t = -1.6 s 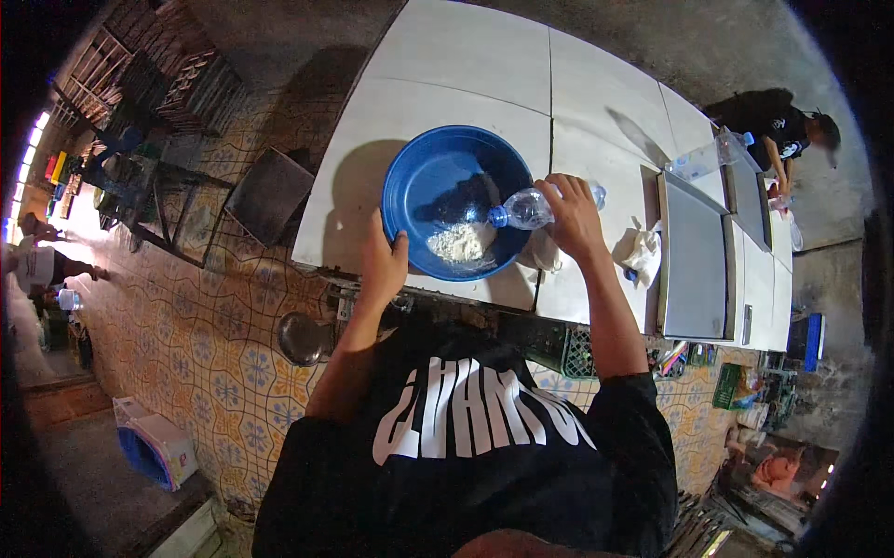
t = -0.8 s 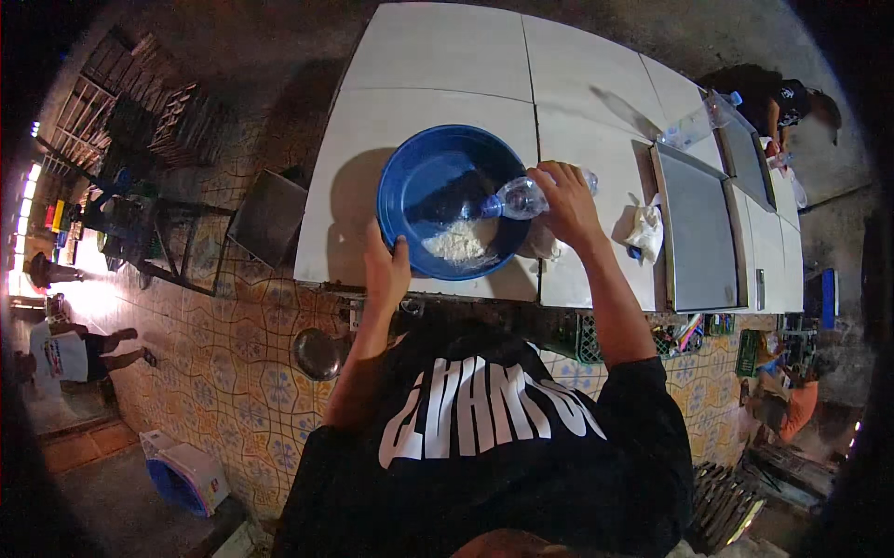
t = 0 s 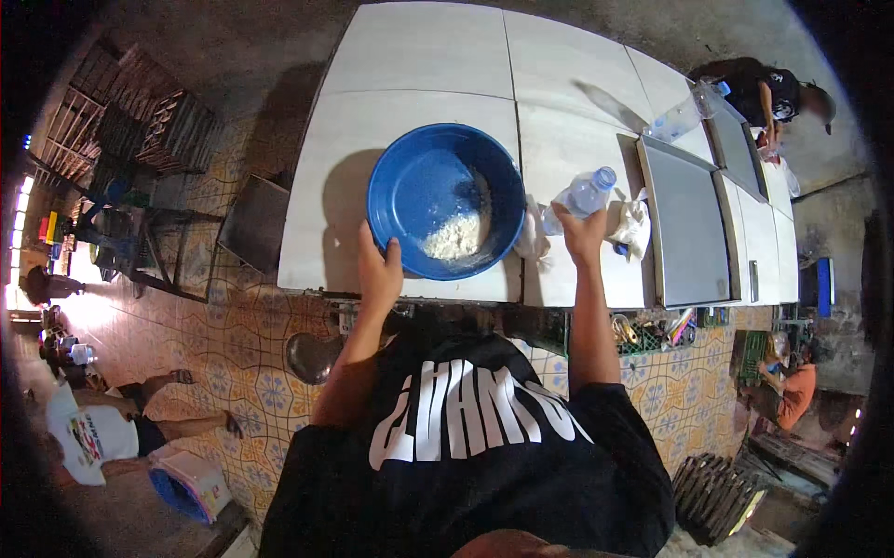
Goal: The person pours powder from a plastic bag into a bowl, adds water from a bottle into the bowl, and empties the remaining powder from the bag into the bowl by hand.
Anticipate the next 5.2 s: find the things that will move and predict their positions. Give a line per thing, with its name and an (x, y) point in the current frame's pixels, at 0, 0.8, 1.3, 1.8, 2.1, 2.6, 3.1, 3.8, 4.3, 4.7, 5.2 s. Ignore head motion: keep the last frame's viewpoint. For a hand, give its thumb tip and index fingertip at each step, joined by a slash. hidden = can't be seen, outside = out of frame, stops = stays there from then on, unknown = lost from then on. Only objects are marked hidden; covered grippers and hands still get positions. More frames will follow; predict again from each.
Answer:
blue plastic bowl: (446, 201) (442, 206) (441, 207) (428, 205) (428, 212) stops
clear plastic bag of white powder: (534, 232) (534, 232) (530, 229) (527, 218) (530, 215) (464, 209) (453, 215) (463, 197) (455, 200) (458, 198) (451, 208)
left hand: (392, 239)/(367, 216) (387, 238)/(366, 214) (383, 241)/(362, 212) (373, 240)/(353, 214) (378, 239)/(361, 220) (432, 193)/(441, 198) (439, 203)/(444, 193) (439, 211)/(434, 184) (418, 221)/(417, 215) (416, 215)/(412, 205) (429, 230)/(432, 215)
right hand: (552, 205)/(570, 186) (553, 253)/(564, 250) (518, 240)/(540, 215) (517, 232)/(542, 208) (526, 225)/(539, 204) (486, 229)/(472, 196) (476, 223)/(468, 186) (463, 205)/(482, 175) (455, 210)/(471, 182) (472, 192)/(485, 174) (467, 195)/(456, 196)

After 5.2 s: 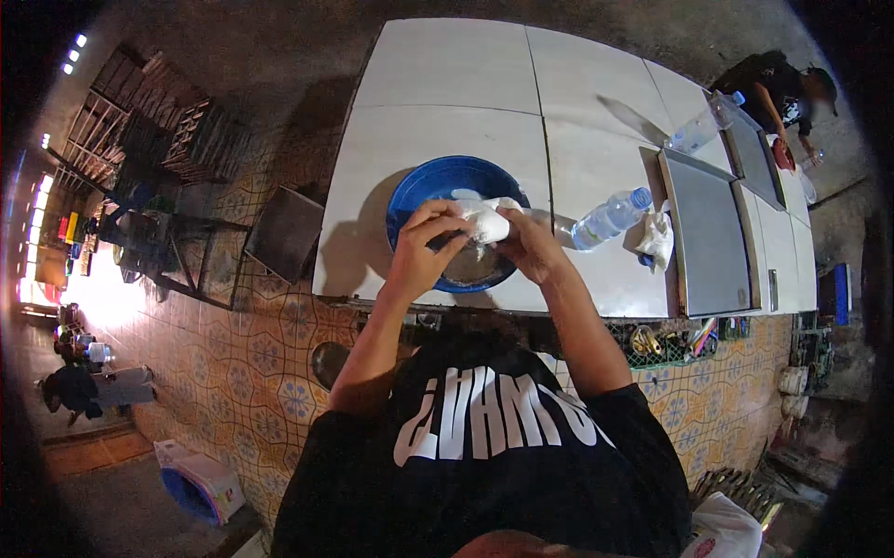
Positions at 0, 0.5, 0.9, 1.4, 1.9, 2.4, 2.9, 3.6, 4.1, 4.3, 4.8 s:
clear plastic bag of white powder: (485, 220) (474, 224) (478, 242) (481, 248) (482, 251) (480, 248) (476, 246) (478, 229) (480, 230) (471, 229) (477, 204)
left hand: (465, 241)/(468, 227) (462, 207)/(457, 203) (460, 215)/(461, 207) (471, 228)/(466, 215) (469, 232)/(465, 222) (455, 234)/(459, 221) (451, 241)/(455, 223) (456, 227)/(451, 223) (453, 222)/(461, 223) (455, 215)/(472, 221) (454, 207)/(462, 195)
right hand: (500, 208)/(489, 209) (482, 231)/(492, 201) (466, 259)/(464, 234) (477, 241)/(473, 227) (481, 231)/(484, 223) (474, 218)/(478, 211) (469, 215)/(476, 216) (483, 208)/(485, 204) (486, 222)/(486, 209) (483, 227)/(482, 210) (494, 208)/(508, 174)

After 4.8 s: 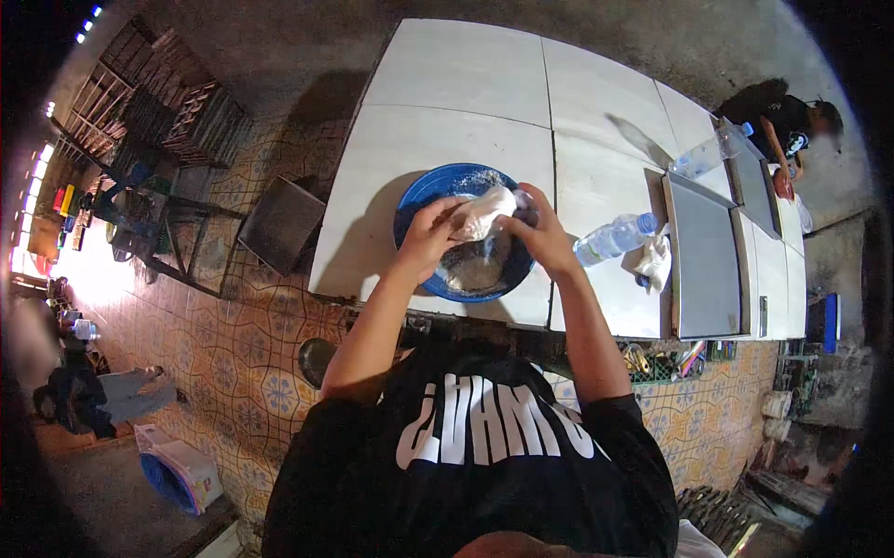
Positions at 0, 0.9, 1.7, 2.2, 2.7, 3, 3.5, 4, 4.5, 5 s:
left hand: (460, 215)/(469, 203) (470, 237)/(458, 220) (472, 233)/(465, 228) (475, 239)/(464, 223) (475, 245)/(467, 219) (474, 251)/(466, 226) (470, 241)/(470, 240) (476, 244)/(467, 221) (462, 239)/(454, 223) (467, 254)/(462, 251)
right hand: (501, 220)/(516, 186) (481, 235)/(497, 206) (499, 224)/(510, 211) (489, 235)/(502, 210) (484, 237)/(502, 205) (489, 234)/(500, 211) (488, 232)/(496, 207) (479, 233)/(488, 210) (490, 224)/(501, 208) (484, 235)/(489, 221)

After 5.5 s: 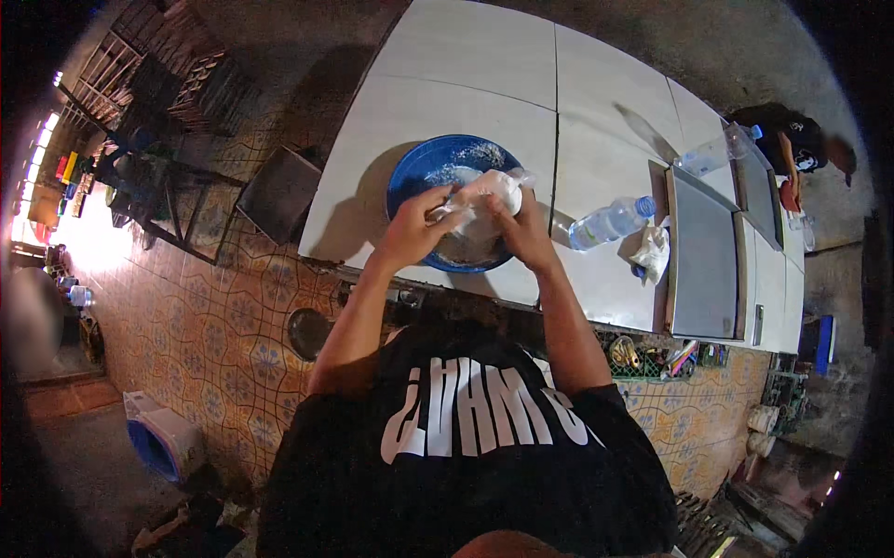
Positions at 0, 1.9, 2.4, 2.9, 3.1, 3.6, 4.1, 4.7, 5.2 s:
clear plastic bag of white powder: (489, 195) (494, 186) (483, 188) (487, 183) (490, 184) (490, 188) (482, 187) (493, 178) (493, 182)
left hand: (457, 211)/(453, 192) (451, 203)/(449, 200) (461, 212)/(454, 196) (454, 201)/(448, 186) (459, 207)/(458, 205) (451, 200)/(453, 199) (467, 221)/(462, 195) (459, 191)/(453, 178) (464, 199)/(465, 188)
right hand: (488, 198)/(497, 183) (494, 190)/(503, 180) (462, 217)/(491, 175) (480, 198)/(496, 176) (485, 195)/(499, 177) (490, 198)/(501, 178) (470, 201)/(485, 180) (484, 188)/(499, 167) (482, 191)/(497, 171)

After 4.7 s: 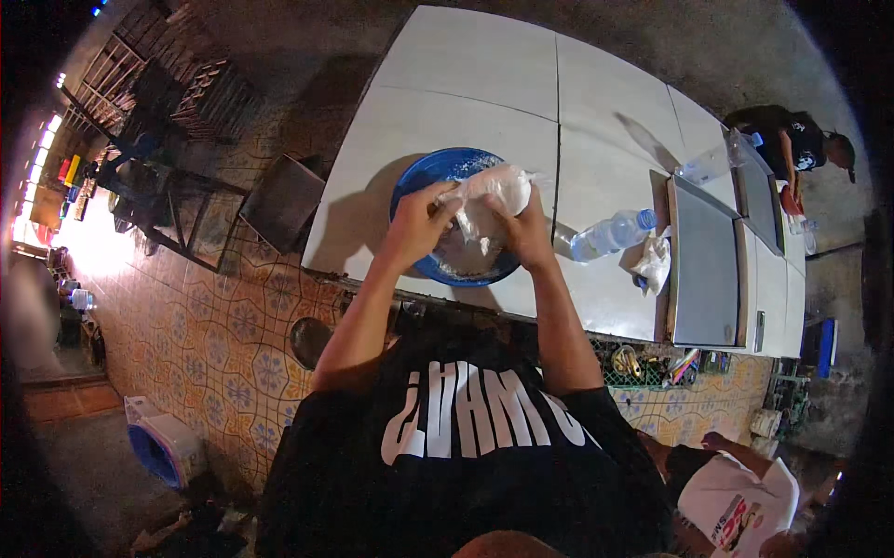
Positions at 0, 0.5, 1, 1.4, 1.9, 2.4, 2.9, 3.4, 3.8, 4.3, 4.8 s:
clear plastic bag of white powder: (494, 191) (494, 195) (486, 201) (495, 198) (509, 210) (500, 205) (485, 204) (487, 204) (486, 207) (483, 209) (489, 204)
left hand: (461, 205)/(454, 191) (466, 213)/(467, 201) (466, 226)/(461, 213) (466, 204)/(466, 199) (491, 208)/(493, 194) (467, 216)/(467, 218) (472, 223)/(471, 211) (475, 228)/(473, 209) (470, 227)/(465, 209) (462, 241)/(464, 222) (470, 228)/(464, 218)
right hand: (486, 201)/(500, 180) (483, 205)/(499, 184) (468, 221)/(489, 194) (494, 210)/(510, 191) (509, 224)/(534, 186) (499, 218)/(514, 184) (481, 218)/(497, 183) (473, 211)/(489, 186) (476, 212)/(487, 189) (473, 211)/(481, 190) (483, 209)/(494, 186)

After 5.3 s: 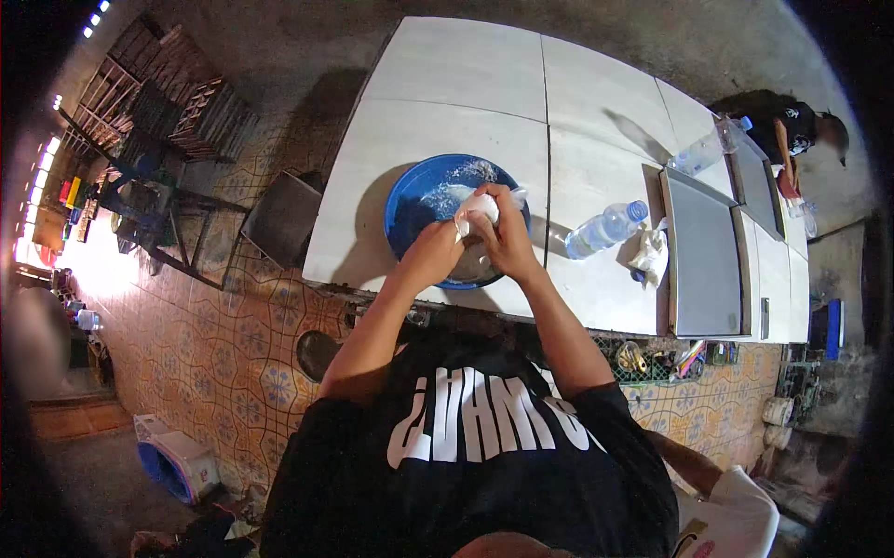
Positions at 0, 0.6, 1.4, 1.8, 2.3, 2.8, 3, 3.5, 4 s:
left hand: (462, 241)/(465, 228) (471, 240)/(466, 227) (456, 239)/(455, 227) (460, 229)/(455, 229) (471, 236)/(474, 219) (457, 228)/(455, 215) (450, 221)/(450, 217) (464, 233)/(458, 235) (464, 245)/(462, 228)
right hand: (470, 212)/(479, 193) (482, 212)/(486, 193) (474, 218)/(488, 184) (487, 223)/(497, 188) (467, 215)/(470, 187) (489, 202)/(495, 182) (499, 200)/(503, 182) (480, 205)/(484, 185) (475, 209)/(481, 185)

